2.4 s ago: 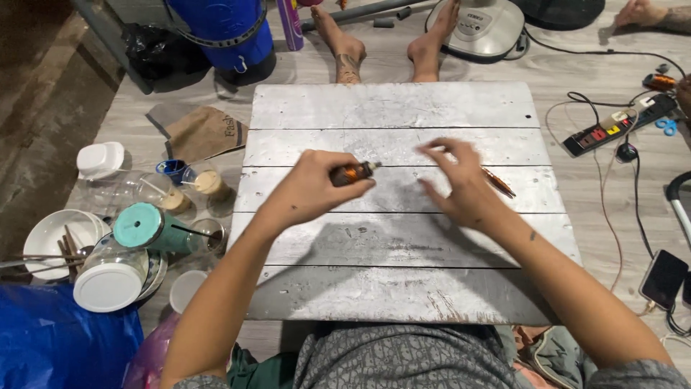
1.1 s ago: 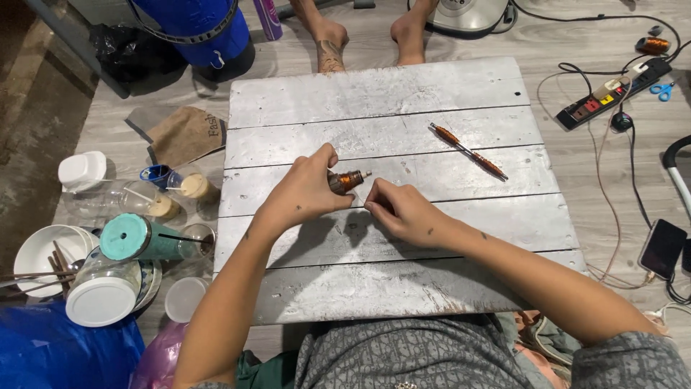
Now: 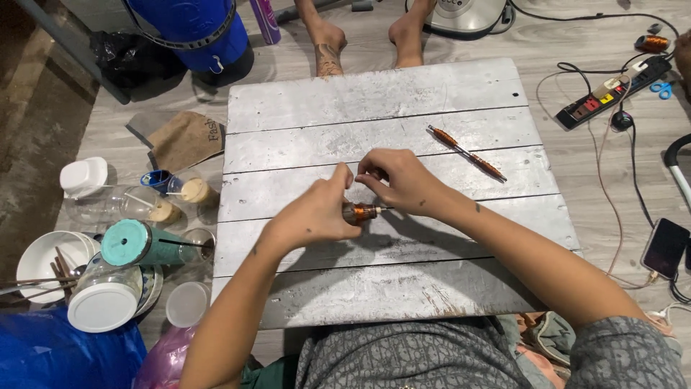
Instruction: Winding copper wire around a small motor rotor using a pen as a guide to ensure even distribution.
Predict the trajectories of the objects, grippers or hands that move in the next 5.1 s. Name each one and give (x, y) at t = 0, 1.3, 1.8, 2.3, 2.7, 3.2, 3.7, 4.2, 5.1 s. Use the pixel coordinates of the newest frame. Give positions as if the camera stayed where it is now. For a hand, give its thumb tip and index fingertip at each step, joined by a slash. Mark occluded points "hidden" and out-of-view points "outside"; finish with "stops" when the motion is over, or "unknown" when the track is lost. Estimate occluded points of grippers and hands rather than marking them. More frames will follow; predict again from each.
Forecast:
small motor rotor with copper windings: (357, 212) (346, 188) (348, 197) (346, 188) (363, 213) (346, 181) (366, 213) (350, 177) (304, 139)
orange and silver pen: (465, 153) (465, 153) (465, 153) (465, 153) (465, 153) (465, 153) (465, 153) (465, 153) (434, 156)
left hand: (361, 232)/(348, 189) (360, 211)/(336, 167) (354, 221)/(343, 179) (357, 213)/(335, 171) (362, 237)/(352, 191) (358, 202)/(335, 166) (356, 220)/(356, 192) (353, 189)/(346, 170) (313, 141)/(315, 156)
right hand: (363, 183)/(362, 178) (365, 208)/(366, 208) (363, 191)/(362, 188) (365, 204)/(362, 208) (367, 182)/(369, 181) (365, 204)/(363, 203) (365, 185)/(363, 185) (364, 193)/(367, 193) (381, 171)/(373, 157)

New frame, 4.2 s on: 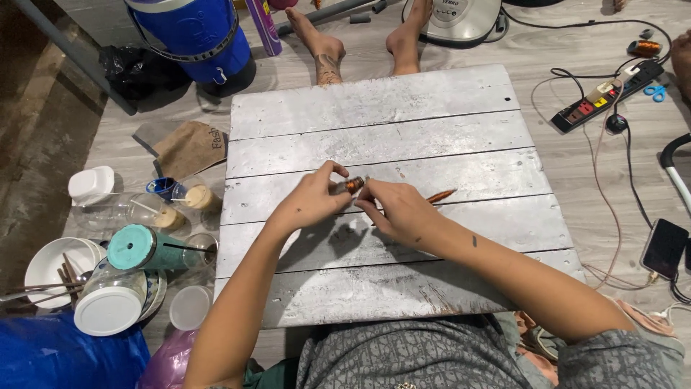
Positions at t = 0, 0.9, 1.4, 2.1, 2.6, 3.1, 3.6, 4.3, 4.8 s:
small motor rotor with copper windings: (348, 187) (303, 150) (299, 153) (285, 148) (268, 143) (272, 144) (268, 141) (272, 145) (266, 143)
orange and silver pen: (433, 199) (415, 176) (406, 164) (413, 170) (415, 166) (419, 143) (418, 143) (420, 139) (431, 136)
left hand: (351, 199)/(344, 180) (312, 152)/(313, 167) (306, 149)/(309, 163) (289, 141)/(295, 151) (273, 136)/(280, 146) (278, 137)/(283, 146) (274, 135)/(280, 144) (279, 137)/(285, 148) (272, 137)/(279, 146)
right hand: (361, 203)/(364, 202) (377, 180)/(369, 167) (392, 164)/(388, 155) (409, 171)/(406, 177) (420, 170)/(419, 169) (424, 144)/(432, 144) (422, 140)/(432, 140) (423, 140)/(434, 141) (430, 139)/(437, 125)

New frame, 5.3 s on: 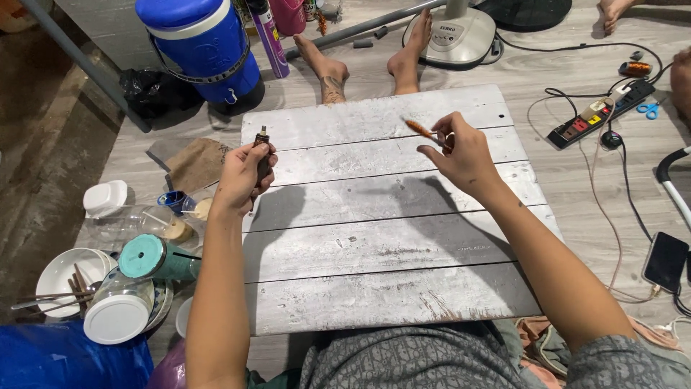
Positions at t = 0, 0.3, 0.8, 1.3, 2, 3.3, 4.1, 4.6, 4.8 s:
small motor rotor with copper windings: (261, 151) (242, 150) (224, 150) (224, 153) (218, 150) (300, 159) (357, 201) (361, 213) (357, 207)
orange and silver pen: (434, 138) (431, 131) (435, 163) (439, 177) (482, 108) (464, 141) (460, 147) stops
left hand: (265, 144)/(272, 153) (246, 140)/(252, 148) (227, 139)/(235, 147) (227, 141)/(234, 149) (217, 134)/(225, 148) (316, 161)/(312, 170) (369, 214)/(356, 189) (369, 231)/(356, 191) (368, 224)/(352, 195)
right hand: (424, 144)/(433, 133) (434, 132)/(431, 135) (439, 162)/(437, 164) (445, 182)/(445, 178) (485, 130)/(488, 139) (469, 155)/(472, 147) (377, 205)/(374, 208) (373, 206)/(374, 205) (371, 216)/(371, 213)

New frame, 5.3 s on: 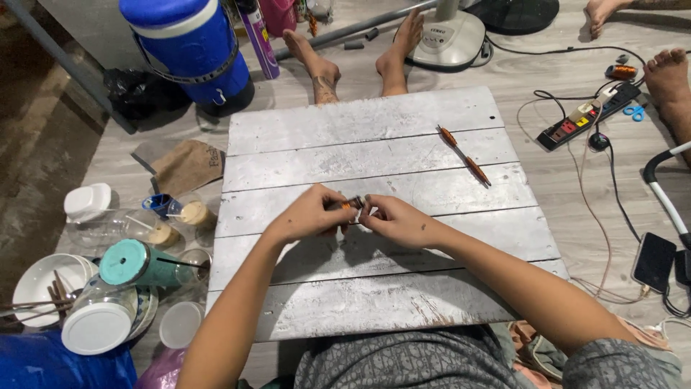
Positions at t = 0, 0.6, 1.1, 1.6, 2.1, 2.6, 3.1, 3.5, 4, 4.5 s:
small motor rotor with copper windings: (344, 205) (361, 237) (335, 193) (353, 232) (340, 205) (344, 226) (347, 219) (346, 208) (360, 235) (341, 203)
left hand: (364, 214)/(345, 231) (366, 255)/(356, 251) (334, 187)/(348, 185) (342, 232)/(349, 207) (338, 202)/(337, 186) (340, 220)/(350, 196) (354, 216)/(353, 200) (340, 201)/(348, 186) (353, 236)/(357, 231) (341, 201)/(345, 215)
right hand: (365, 218)/(366, 224) (368, 224)/(372, 221) (364, 215)/(363, 215) (365, 213)/(368, 210) (360, 223)/(362, 221) (371, 215)/(369, 215) (366, 220)/(365, 219) (371, 220)/(370, 219) (370, 206)/(375, 207) (365, 219)/(354, 213)

